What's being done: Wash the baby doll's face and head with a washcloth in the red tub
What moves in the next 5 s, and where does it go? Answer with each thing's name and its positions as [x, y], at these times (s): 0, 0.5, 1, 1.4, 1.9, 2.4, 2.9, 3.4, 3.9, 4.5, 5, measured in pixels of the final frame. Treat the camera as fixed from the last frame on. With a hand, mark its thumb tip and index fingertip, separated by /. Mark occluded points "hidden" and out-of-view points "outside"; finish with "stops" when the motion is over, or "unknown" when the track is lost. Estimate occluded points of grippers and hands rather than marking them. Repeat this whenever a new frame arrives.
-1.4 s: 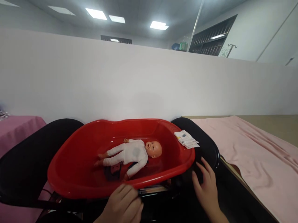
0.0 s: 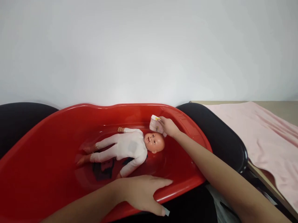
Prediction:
white patterned washcloth: [157, 125] [148, 132] [147, 132] [146, 133] [148, 132] [155, 129] [166, 140] [167, 142] [166, 147] [160, 155] [160, 157]
left hand: [169, 220]/[172, 182] [146, 159]/[149, 143] [141, 163]/[149, 150] stops
right hand: [159, 121]/[158, 124] [150, 132]/[149, 135] unknown

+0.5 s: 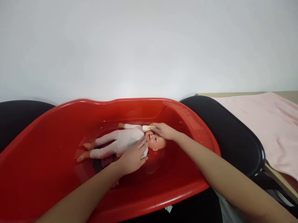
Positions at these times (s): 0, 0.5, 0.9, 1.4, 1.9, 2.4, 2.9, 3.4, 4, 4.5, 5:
white patterned washcloth: [148, 128] [146, 129] [145, 129] [148, 128] [156, 125] [168, 137] [168, 139] [167, 144] [161, 153] [160, 155] [156, 156]
left hand: [145, 156]/[149, 140] [141, 161]/[150, 147] [140, 161]/[149, 147] [139, 162]/[149, 147] [139, 162]/[149, 147] [140, 162]/[150, 147] [140, 161]/[150, 147] [140, 162]/[150, 148] [140, 161]/[150, 148] [141, 161]/[150, 148] [150, 154]/[149, 155]

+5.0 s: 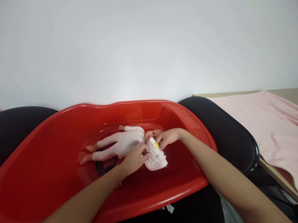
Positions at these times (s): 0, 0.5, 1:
white patterned washcloth: [156, 155] [158, 146] [157, 149]
left hand: [150, 154]/[149, 155] [153, 167]/[156, 149] [152, 164]/[154, 150]

